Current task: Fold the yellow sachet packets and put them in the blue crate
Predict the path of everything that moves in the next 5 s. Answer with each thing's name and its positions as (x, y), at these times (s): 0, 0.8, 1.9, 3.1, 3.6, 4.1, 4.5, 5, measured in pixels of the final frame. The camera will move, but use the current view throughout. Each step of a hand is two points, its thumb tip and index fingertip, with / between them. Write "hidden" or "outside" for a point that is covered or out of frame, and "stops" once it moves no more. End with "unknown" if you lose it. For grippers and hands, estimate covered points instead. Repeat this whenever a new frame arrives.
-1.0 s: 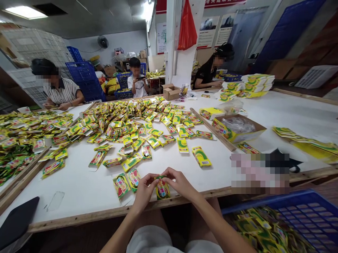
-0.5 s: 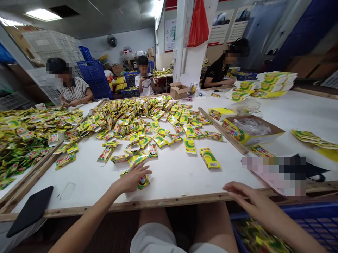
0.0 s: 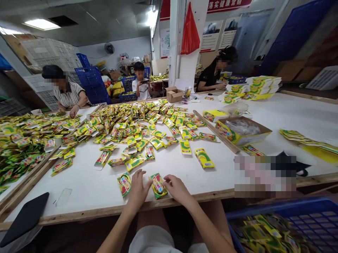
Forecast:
yellow sachet packet: (158, 186) (162, 186) (192, 187) hidden hidden hidden hidden hidden
yellow sachet packet: (124, 184) (124, 184) (124, 184) (158, 186) (157, 184) (179, 182) hidden hidden
yellow sachet packet: (135, 162) (135, 162) (135, 162) (135, 162) (135, 162) (135, 162) (138, 163) (156, 186)
left hand: (152, 182)/(150, 173) (159, 176)/(160, 173) (137, 180)/(139, 171) (158, 177)/(157, 172) (157, 173)/(157, 173) (148, 170)/(146, 159) (140, 160)/(138, 155) (153, 177)/(154, 175)
right hand: (165, 182)/(163, 180) (164, 174)/(164, 173) (190, 178)/(189, 178) (165, 174)/(163, 171) (161, 171)/(161, 173) (187, 178)/(187, 179) (185, 180)/(185, 180) (160, 175)/(159, 176)

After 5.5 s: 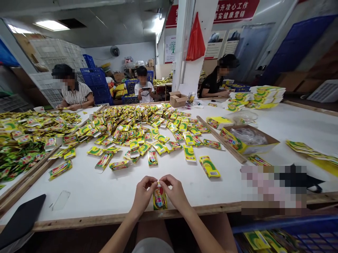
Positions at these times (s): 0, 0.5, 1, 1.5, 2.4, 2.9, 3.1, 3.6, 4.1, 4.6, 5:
yellow sachet packet: (119, 165) (119, 165) (128, 165) (163, 194) (161, 195) (214, 209) hidden hidden hidden hidden hidden
yellow sachet packet: (153, 158) (153, 158) (153, 158) (153, 158) (153, 158) (153, 158) (154, 156) (167, 188) (176, 194) stops
left hand: (157, 182)/(157, 182) (158, 187)/(159, 185) (128, 166)/(127, 157) (162, 190)/(160, 181) (158, 181)/(158, 181) (154, 165)/(151, 160) (156, 156)/(148, 150) (166, 187)/(160, 174) (173, 183)/(173, 176) (174, 182)/(174, 181) (174, 186)/(175, 183)
right hand: (160, 180)/(160, 183) (159, 185)/(159, 185) (221, 195)/(222, 192) (167, 186)/(166, 179) (162, 180)/(162, 181) (206, 191)/(206, 193) (223, 205)/(224, 207) (169, 180)/(171, 173) (178, 179)/(177, 176) (176, 180)/(175, 182) (177, 183)/(175, 184)

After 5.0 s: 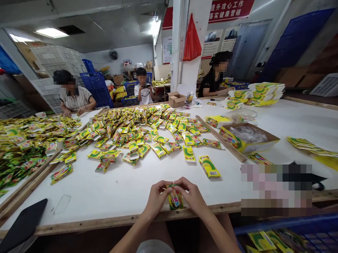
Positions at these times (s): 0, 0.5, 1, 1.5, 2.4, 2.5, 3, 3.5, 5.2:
yellow sachet packet: (134, 155) (131, 154) (137, 161) (167, 190) (169, 197) (169, 198) (170, 196) (170, 197) hidden
yellow sachet packet: (144, 150) (144, 150) (148, 157) (152, 160) (152, 160) (152, 160) (152, 160) (152, 160) (171, 196)
left hand: (172, 187)/(173, 185) (131, 160)/(135, 153) (142, 159)/(140, 162) (164, 184)/(161, 177) (166, 185)/(167, 185) (166, 183)/(166, 183) (165, 181)/(166, 183) (164, 187)/(167, 185) (169, 183)/(169, 182)
right hand: (175, 185)/(174, 185) (238, 199)/(236, 195) (175, 188)/(174, 181) (172, 186)/(173, 177) (169, 184)/(168, 185) (169, 182)/(169, 183) (170, 180)/(170, 182) (174, 186)/(171, 186) (172, 181)/(171, 182)

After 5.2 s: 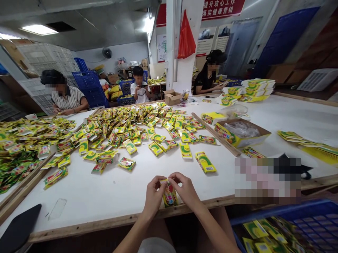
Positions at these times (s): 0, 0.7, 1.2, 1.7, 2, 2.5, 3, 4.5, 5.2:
yellow sachet packet: (170, 193) (239, 204) hidden hidden hidden hidden hidden hidden hidden
yellow sachet packet: (127, 164) (127, 163) (160, 185) (167, 194) (168, 197) (168, 198) (251, 224) hidden hidden
yellow sachet packet: (205, 162) (205, 162) (205, 162) (205, 162) (205, 162) (205, 162) (205, 162) (169, 193) (169, 195)
left hand: (167, 181)/(167, 179) (131, 165)/(129, 159) (158, 181)/(155, 172) (163, 183)/(161, 175) (166, 183)/(167, 182) (167, 186)/(168, 185) (164, 187)/(166, 184) (165, 184)/(165, 179) (165, 183)/(168, 182)
right hand: (170, 178)/(169, 180) (236, 187)/(235, 183) (172, 183)/(171, 178) (170, 178)/(168, 176) (169, 182)/(168, 183) (169, 184)/(167, 185) (225, 181)/(227, 182) (170, 180)/(168, 178) (170, 182)/(168, 183)

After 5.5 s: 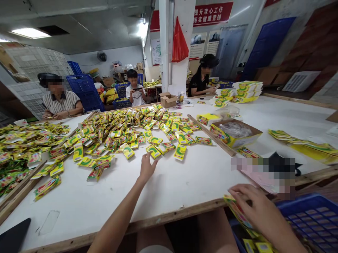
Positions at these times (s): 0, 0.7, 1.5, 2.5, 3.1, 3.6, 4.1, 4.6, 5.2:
yellow sachet packet: (154, 151) (163, 194) (156, 201) (154, 202) hidden hidden hidden hidden hidden
yellow sachet packet: hidden hidden (102, 165) (102, 165) (126, 168) (154, 200) (154, 203) (153, 204) hidden
left hand: (158, 160)/(155, 154) (153, 176)/(151, 174) (153, 188)/(154, 186) (151, 192)/(153, 189) (123, 169)/(119, 161) (151, 191)/(150, 188) (151, 189)/(152, 187) (151, 190)/(153, 189) (132, 156)/(129, 151)
right hand: (224, 191)/(225, 191) (173, 185)/(172, 181) (159, 185)/(157, 187) (156, 189)/(155, 190) (191, 189)/(190, 187) (159, 188)/(158, 188) (156, 187)/(155, 188) (153, 189)/(153, 190) (212, 196)/(214, 195)

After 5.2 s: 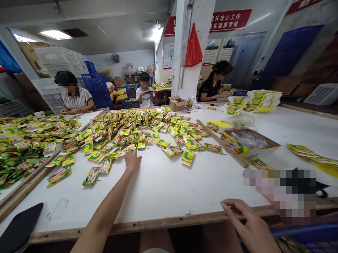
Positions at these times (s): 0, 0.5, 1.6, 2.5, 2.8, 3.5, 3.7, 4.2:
yellow sachet packet: (130, 149) (166, 192) (167, 203) hidden hidden hidden hidden hidden
yellow sachet packet: (187, 157) (187, 157) (187, 157) (187, 157) (190, 160) (170, 203) stops
left hand: (140, 155)/(137, 150) (161, 191)/(156, 180) (163, 189)/(164, 189) (162, 194)/(162, 192) (160, 192)/(159, 186) (167, 194)/(170, 194) (165, 191)/(166, 185) (166, 189)/(166, 187)
right hand: (225, 206)/(226, 205) (170, 188)/(171, 180) (168, 188)/(167, 189) (192, 172)/(193, 159) (192, 161)/(189, 159) (172, 191)/(170, 193) (173, 186)/(171, 184) (170, 186)/(169, 187)

